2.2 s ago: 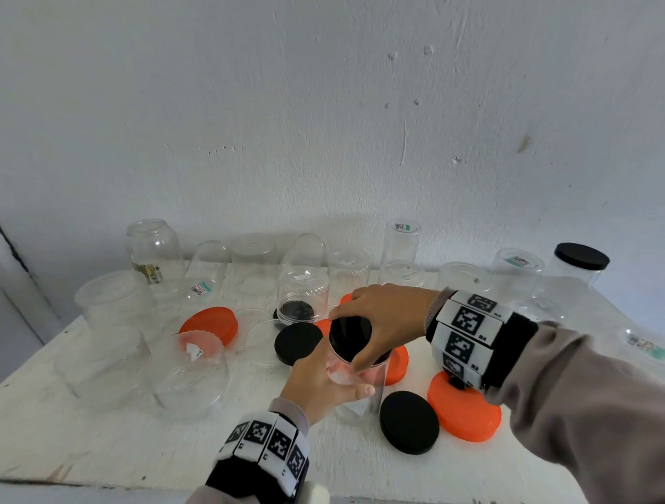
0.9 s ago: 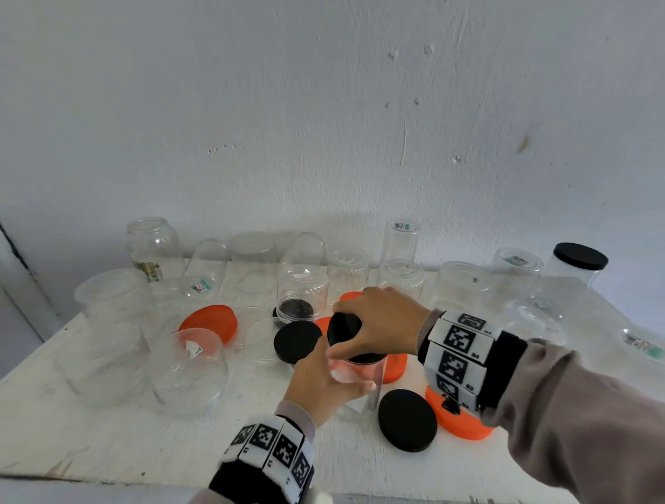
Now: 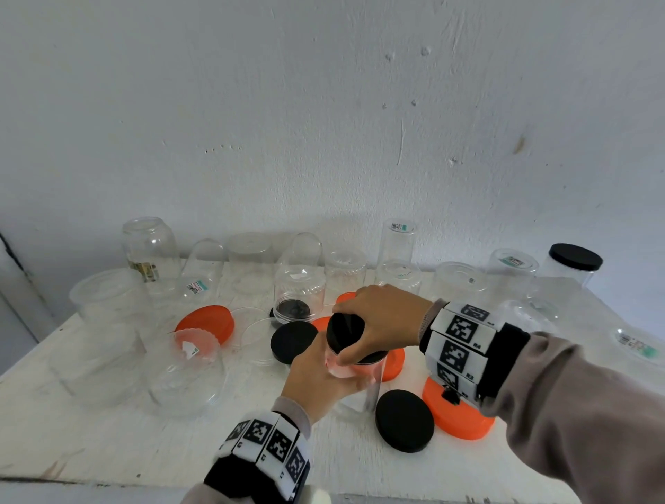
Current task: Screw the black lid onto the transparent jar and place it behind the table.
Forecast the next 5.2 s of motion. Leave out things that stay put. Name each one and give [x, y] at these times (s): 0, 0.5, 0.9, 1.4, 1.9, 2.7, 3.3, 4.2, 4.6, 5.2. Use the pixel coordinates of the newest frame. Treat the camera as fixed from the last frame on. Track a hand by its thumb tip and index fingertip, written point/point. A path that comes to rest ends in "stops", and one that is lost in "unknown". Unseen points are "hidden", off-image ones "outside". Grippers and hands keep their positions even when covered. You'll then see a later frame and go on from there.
black screw lid: [354, 338] [356, 337] [356, 338] [358, 336] [358, 334] [360, 335] [359, 336] [383, 322] [507, 197] [472, 230]
transparent plastic jar: [355, 381] [356, 381] [356, 381] [359, 381] [359, 379] [359, 378] [359, 379] [371, 361] [470, 217] [466, 256]
left hand: [372, 376]/[349, 331] [375, 377]/[351, 331] [374, 377]/[353, 332] [378, 374]/[353, 330] [382, 371]/[354, 333] [381, 375]/[354, 332] [381, 374]/[353, 332] [394, 386]/[363, 324] [392, 359]/[374, 315] [379, 361]/[370, 323]
right hand: [331, 358]/[337, 325] [335, 358]/[331, 320] [335, 360]/[333, 321] [337, 360]/[335, 310] [325, 344]/[358, 315] [349, 359]/[327, 313] [346, 359]/[330, 318] [359, 335]/[364, 309] [482, 204]/[508, 174] [458, 242]/[478, 219]

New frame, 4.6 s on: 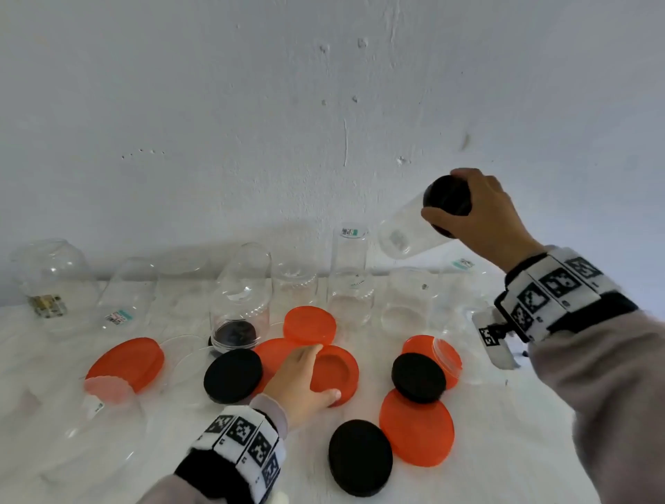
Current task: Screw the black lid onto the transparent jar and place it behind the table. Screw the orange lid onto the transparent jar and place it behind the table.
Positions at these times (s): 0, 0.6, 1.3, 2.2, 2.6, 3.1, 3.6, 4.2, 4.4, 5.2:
black screw lid: [448, 204] [423, 236] [428, 234] [432, 244] stops
transparent plastic jar: [412, 225] [418, 262] [421, 261] [426, 271] stops
black screw lid: [233, 375] [233, 375] [233, 375] [239, 369] [233, 368] [216, 323] [223, 329] [285, 364] [289, 364] [279, 372]
transparent plastic jar: [454, 292] hidden hidden [463, 257] [453, 228] [332, 326] [283, 387] [290, 415] [293, 416] [280, 420]
left hand: [341, 386]/[323, 335] [331, 385]/[322, 341] [329, 382]/[320, 342] [262, 373]/[254, 344] [255, 373]/[242, 343] [235, 312]/[230, 306] [247, 332]/[224, 302] [309, 389]/[286, 318] [314, 391]/[289, 318] [299, 440]/[278, 351]
right hand: [425, 210]/[451, 176] [409, 247]/[428, 220] [428, 263]/[440, 243] [460, 264]/[466, 224] [446, 244]/[476, 198] [348, 351]/[360, 339] [280, 469]/[295, 383] [276, 444]/[286, 349] [275, 441]/[287, 353] [285, 400]/[273, 308]

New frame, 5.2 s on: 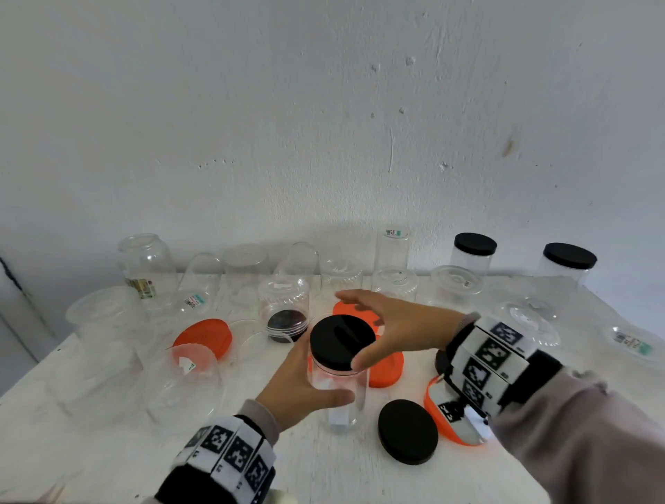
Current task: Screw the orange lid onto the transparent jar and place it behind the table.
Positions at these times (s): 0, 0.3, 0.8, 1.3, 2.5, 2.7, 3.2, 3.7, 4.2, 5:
left hand: [359, 399]/[337, 328] [359, 390]/[337, 331] [361, 387]/[338, 329] stops
right hand: [349, 364]/[334, 290] [347, 368]/[301, 321] [323, 369]/[315, 324] [338, 373]/[315, 319] [361, 370]/[311, 327] [349, 374]/[311, 326] [345, 375]/[313, 321] [334, 370]/[317, 315] [320, 362]/[322, 316] [322, 367]/[322, 323]

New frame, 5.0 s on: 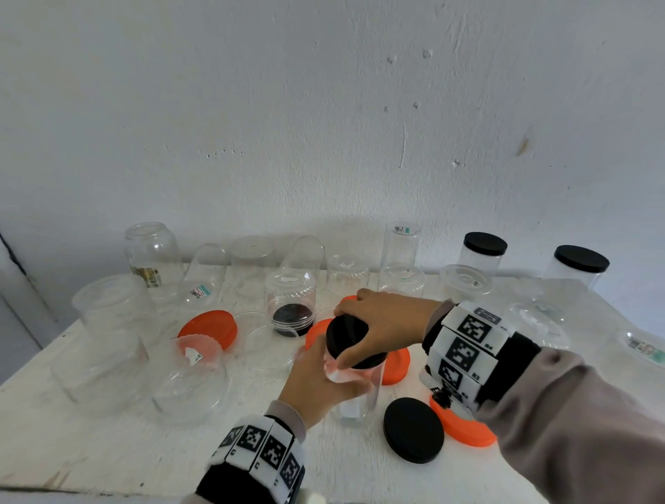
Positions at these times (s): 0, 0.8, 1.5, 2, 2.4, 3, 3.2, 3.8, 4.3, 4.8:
black screw lid: [355, 341] [352, 341] [351, 339] [366, 342] [580, 281] outside [658, 310] [648, 291] [655, 298] [655, 298]
transparent plastic jar: [354, 387] [354, 386] [355, 386] [364, 386] [503, 296] [636, 328] [625, 335] [625, 324] [632, 332] [632, 332]
black screw lid: [414, 430] [414, 430] [414, 430] [414, 430] [414, 430] [418, 431] [417, 431] [419, 422] [407, 405] [370, 361]
transparent plastic jar: [631, 366] [631, 366] [631, 366] [631, 366] [631, 366] [631, 366] [631, 366] [631, 366] [647, 381] [551, 356]
left hand: [374, 383]/[352, 327] [372, 384]/[350, 329] [372, 383]/[351, 327] [381, 398]/[367, 327] [396, 412]/[390, 350] [419, 461]/[429, 398] [419, 459]/[428, 398] [430, 450]/[428, 392] [423, 429]/[409, 366] [389, 378]/[361, 331]
right hand: [332, 363]/[331, 319] [345, 365]/[326, 312] [329, 360]/[341, 317] [343, 361]/[355, 308] [547, 282]/[573, 246] [649, 314]/outside [635, 325]/[656, 301] [623, 311]/[644, 307] [593, 366]/[594, 327] [519, 351]/[521, 317]

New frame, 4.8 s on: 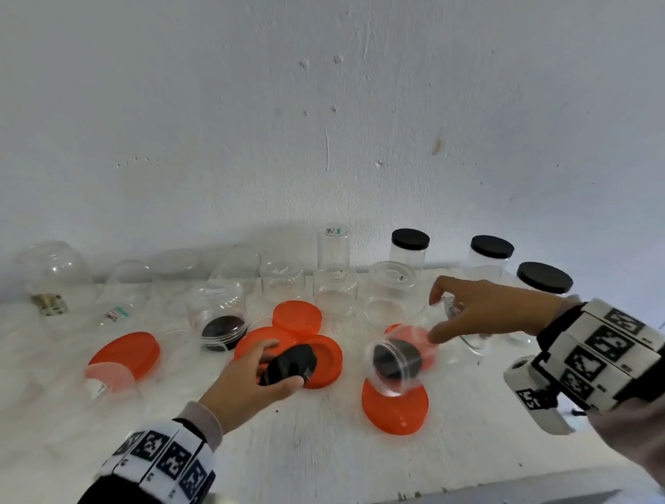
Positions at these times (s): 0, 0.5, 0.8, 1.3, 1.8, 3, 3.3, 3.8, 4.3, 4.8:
black screw lid: [290, 367] [230, 327] [233, 320] [271, 335] [291, 343] [284, 349] [282, 348] [283, 348] stops
transparent plastic jar: [428, 343] [305, 345] [289, 360] [293, 386] [292, 393] stops
left hand: [305, 382]/[284, 337] [235, 320]/[219, 308] [235, 319]/[221, 300] [289, 355]/[266, 303] [306, 363]/[285, 301] [305, 396]/[280, 335] [304, 396]/[282, 342] [305, 395]/[283, 341] [305, 394]/[285, 344] [305, 394]/[283, 352]
right hand: [422, 339]/[428, 306] [320, 366]/[332, 350] [289, 409]/[301, 368] [293, 427]/[290, 356] [290, 408]/[292, 336] [293, 378]/[252, 325] [283, 382]/[251, 331] [286, 381]/[256, 324] [267, 377]/[276, 326] [261, 376]/[281, 329]

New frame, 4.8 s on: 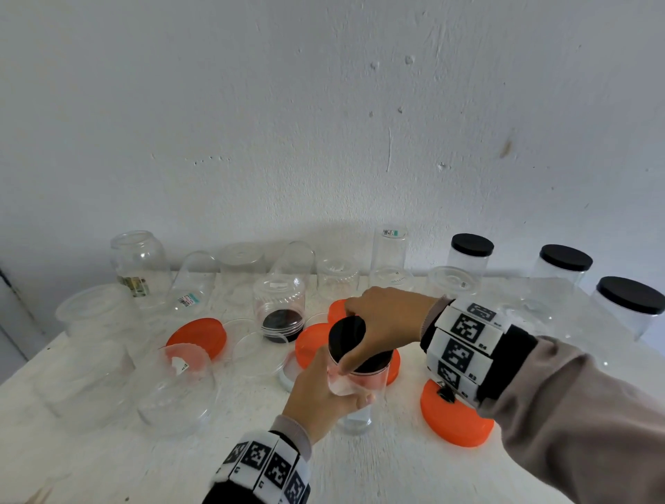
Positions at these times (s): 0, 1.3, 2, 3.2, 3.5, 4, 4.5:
right hand: [335, 371]/[350, 327] [345, 378]/[336, 321] [361, 376]/[321, 327] [343, 373]/[333, 328] [348, 378]/[326, 321] stops

